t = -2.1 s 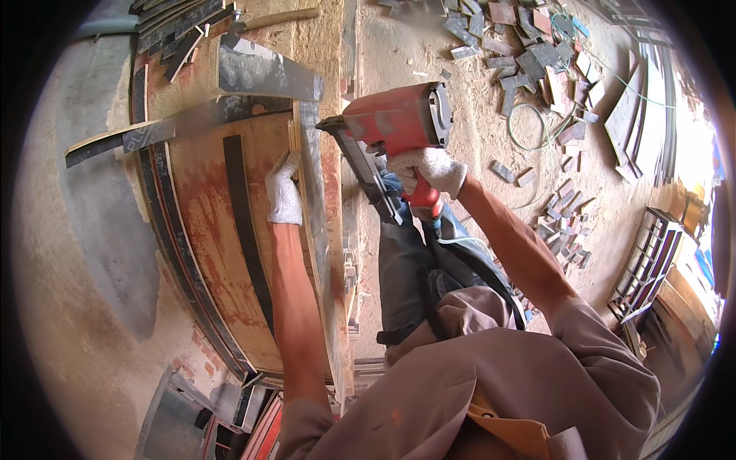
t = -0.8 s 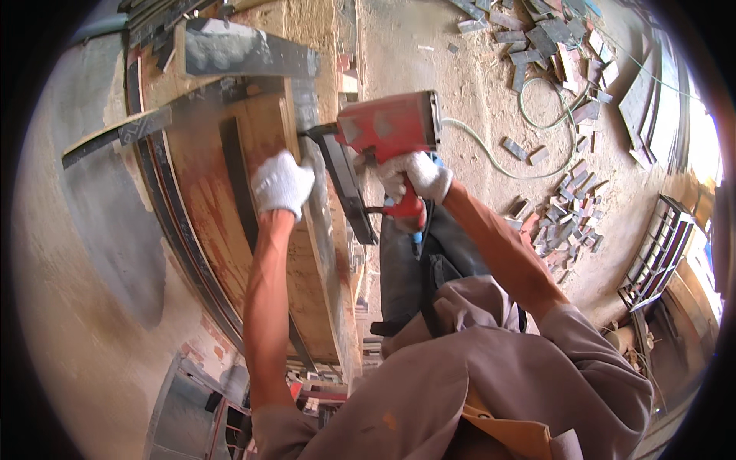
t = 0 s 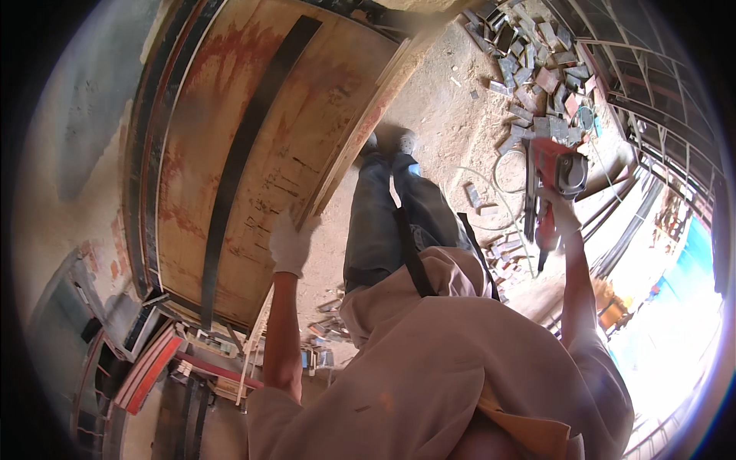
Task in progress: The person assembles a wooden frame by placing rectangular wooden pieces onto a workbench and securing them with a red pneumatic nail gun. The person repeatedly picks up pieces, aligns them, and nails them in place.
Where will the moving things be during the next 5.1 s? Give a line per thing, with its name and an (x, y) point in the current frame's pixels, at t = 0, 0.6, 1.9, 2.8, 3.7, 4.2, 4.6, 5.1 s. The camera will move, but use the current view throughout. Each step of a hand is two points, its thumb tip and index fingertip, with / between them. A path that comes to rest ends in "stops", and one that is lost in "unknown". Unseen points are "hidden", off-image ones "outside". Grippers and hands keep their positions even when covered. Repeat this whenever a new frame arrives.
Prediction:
red pneumatic nail gun: (554, 175) (486, 256) (530, 53) outside stops
medium black plywood strip: hidden hidden hidden hidden hidden (353, 20) (267, 176) (267, 176)
left hand: (306, 212)/(290, 205) (302, 207)/(275, 210) (328, 211)/(310, 211) (375, 151)/(334, 160) (378, 167)/(342, 178) (380, 133)/(338, 149) (381, 124)/(338, 138) (383, 124)/(339, 137)
right hand: (537, 189)/(540, 200) (480, 271)/(484, 277) (530, 70)/(535, 74) outside outside outside outside outside

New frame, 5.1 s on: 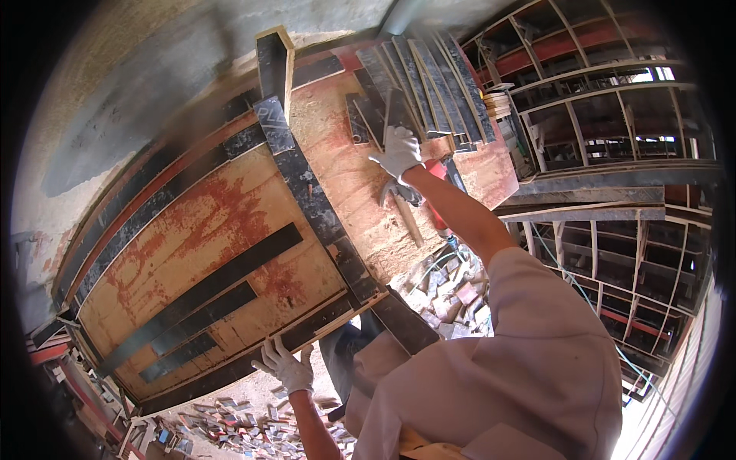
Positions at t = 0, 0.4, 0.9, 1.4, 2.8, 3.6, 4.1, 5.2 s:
long black plywood strip: (198, 296) (198, 296) (184, 308) (213, 329) (214, 319) (105, 188) (137, 168) (107, 154)
small black plywood block with a round mark: (394, 112) (330, 129) (223, 209) stops
left hand: (308, 345)/(274, 338) (310, 348)/(276, 341) (314, 339)/(279, 331) (156, 387)/(147, 348) (109, 391)/(101, 365) (57, 244)/(56, 240) (68, 244)/(64, 235) (185, 38)/(182, 39)
right hand: (367, 155)/(388, 138) (331, 161)/(343, 148) (305, 250)/(292, 231) (414, 338)/(420, 336) outside (320, 21)/(321, 32) (257, 50)/(268, 44) (257, 35)/(258, 37)

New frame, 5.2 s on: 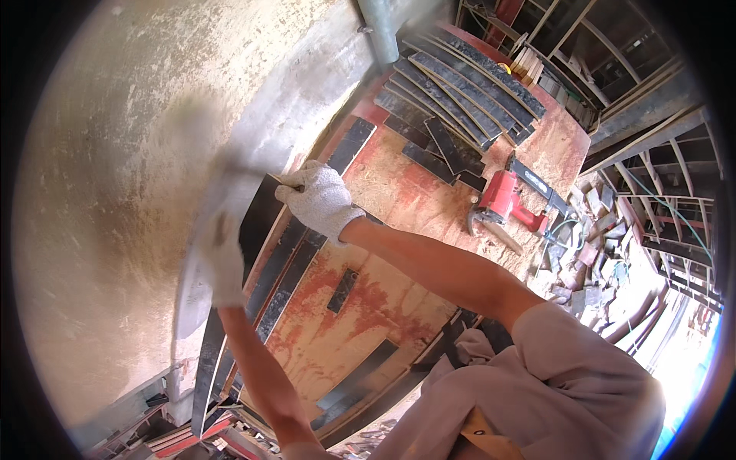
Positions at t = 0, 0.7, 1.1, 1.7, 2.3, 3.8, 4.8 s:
red pneumatic nail gun: (504, 198) (504, 198) (505, 198) (477, 147) (286, 127) (275, 118) (261, 136)
long black plywood strip: (228, 299) (217, 307) (225, 305) (239, 288) (245, 281) stops
left hand: (231, 223)/(229, 218) (260, 190)/(258, 182) (262, 188)/(259, 184) (269, 176)/(270, 179) (271, 174)/(274, 179) (272, 175)/(272, 178) (267, 181)/(267, 175)
right hand: (282, 192)/(284, 186) (284, 190)/(283, 181) (514, 219)/(528, 190) (480, 183)/(476, 175) (318, 148)/(328, 142) (295, 125)/(308, 118) (256, 150)/(276, 165)

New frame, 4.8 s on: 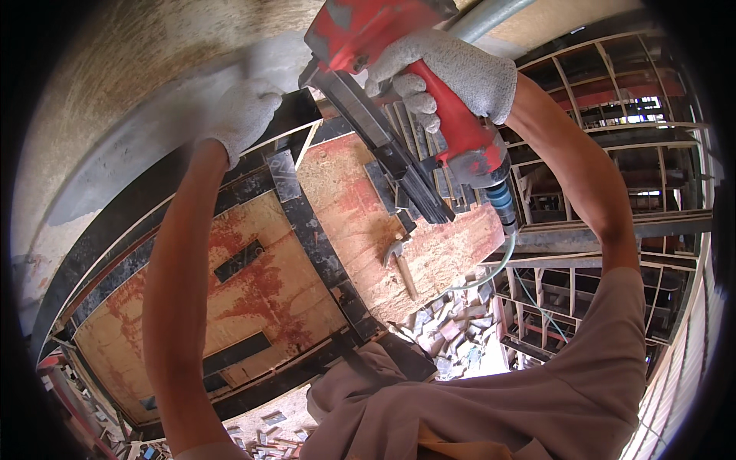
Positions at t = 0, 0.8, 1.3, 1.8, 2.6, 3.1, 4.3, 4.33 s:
red pneumatic nail gun: (385, 58) (466, 271) (434, 417) (368, 349) (345, 218) (372, 194) (313, 194) (313, 190)
long black plywood strip: (138, 201) (120, 171) (120, 171) (120, 171) (120, 171) (120, 171) (107, 193) (108, 193)
small black plywood block with a round mark: (238, 261) (238, 261) (252, 247) (260, 233) (304, 163) (302, 159) (286, 156) (286, 156)
left hand: (275, 98)/(274, 95) (235, 252)/(231, 243) (262, 265)/(248, 230) (225, 253)/(245, 245) (319, 184)/(319, 177) (292, 169)/(284, 156) (276, 139)/(318, 98) (276, 139)/(318, 97)
right hand: (378, 62)/(370, 88) (456, 285)/(451, 278) (421, 436)/(423, 429) (343, 368)/(345, 363) (323, 218)/(319, 210) (334, 190)/(341, 183) (290, 210)/(286, 223) (290, 206)/(287, 225)

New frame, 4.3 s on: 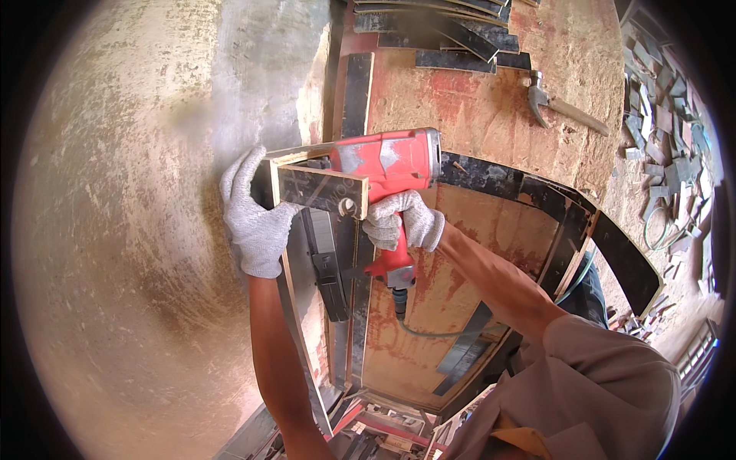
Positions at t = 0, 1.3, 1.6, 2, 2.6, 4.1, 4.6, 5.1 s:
red pneumatic nail gun: (382, 170) (491, 372) hidden hidden (155, 233) outside (566, 34) (578, 55)
long black plywood strip: (290, 310) (313, 414) (293, 334) (293, 334) (293, 334) (293, 334) (287, 318) (290, 316)
small black plywood block with a round mark: (322, 191) (322, 176) (326, 164) (329, 166) (335, 168) (323, 192) stops
left hand: (300, 195)/(263, 151) (290, 186)/(250, 145) (316, 191)/(290, 189) (275, 205)/(309, 153) (283, 197)/(305, 149) (335, 260)/(358, 229) (265, 210)/(311, 181) (262, 211)/(297, 182)
right hand: (377, 210)/(399, 218) (478, 242)/(491, 255) (633, 413)/(637, 399) unknown

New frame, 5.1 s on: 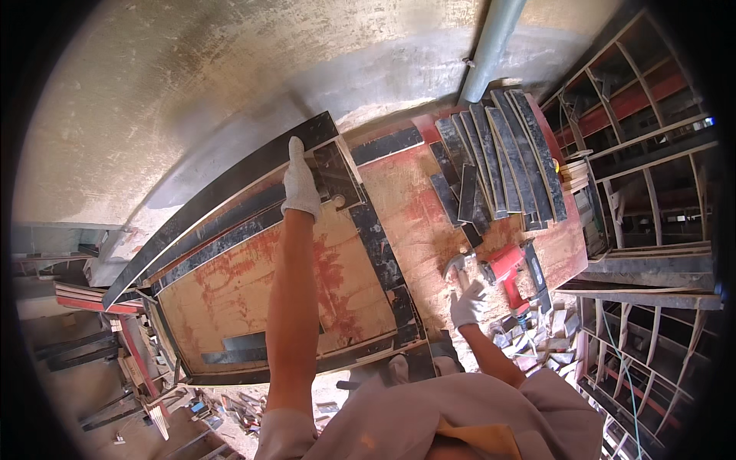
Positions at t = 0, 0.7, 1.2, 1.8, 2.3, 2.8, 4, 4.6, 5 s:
red pneumatic nail gun: (507, 268) (507, 268) (507, 268) (507, 268) (506, 259) (510, 260) (315, 106) (479, 189) hidden
claw hammer with wooden handle: (461, 277) (372, 110) (338, 119) (443, 257) (447, 264) stops
long black plywood strip: (207, 198) (203, 203) (205, 203) (196, 201) (196, 201) (196, 201) (216, 196) (203, 180) (203, 180)
left hand: (290, 135)/(320, 148) (294, 136)/(320, 160) (298, 133)/(323, 162) (319, 246)/(333, 251) (301, 386)/(301, 384) (302, 354)/(301, 351) (306, 136)/(329, 160) (340, 206)/(340, 205) (259, 342)/(249, 327)
right hand: (451, 293)/(477, 280) (369, 144)/(379, 123) (336, 123)/(366, 132) (455, 267)/(469, 255) (506, 266)/(529, 242) (501, 279)/(530, 259) (352, 134)/(354, 130) (484, 201)/(478, 202) (483, 369)/(484, 372)

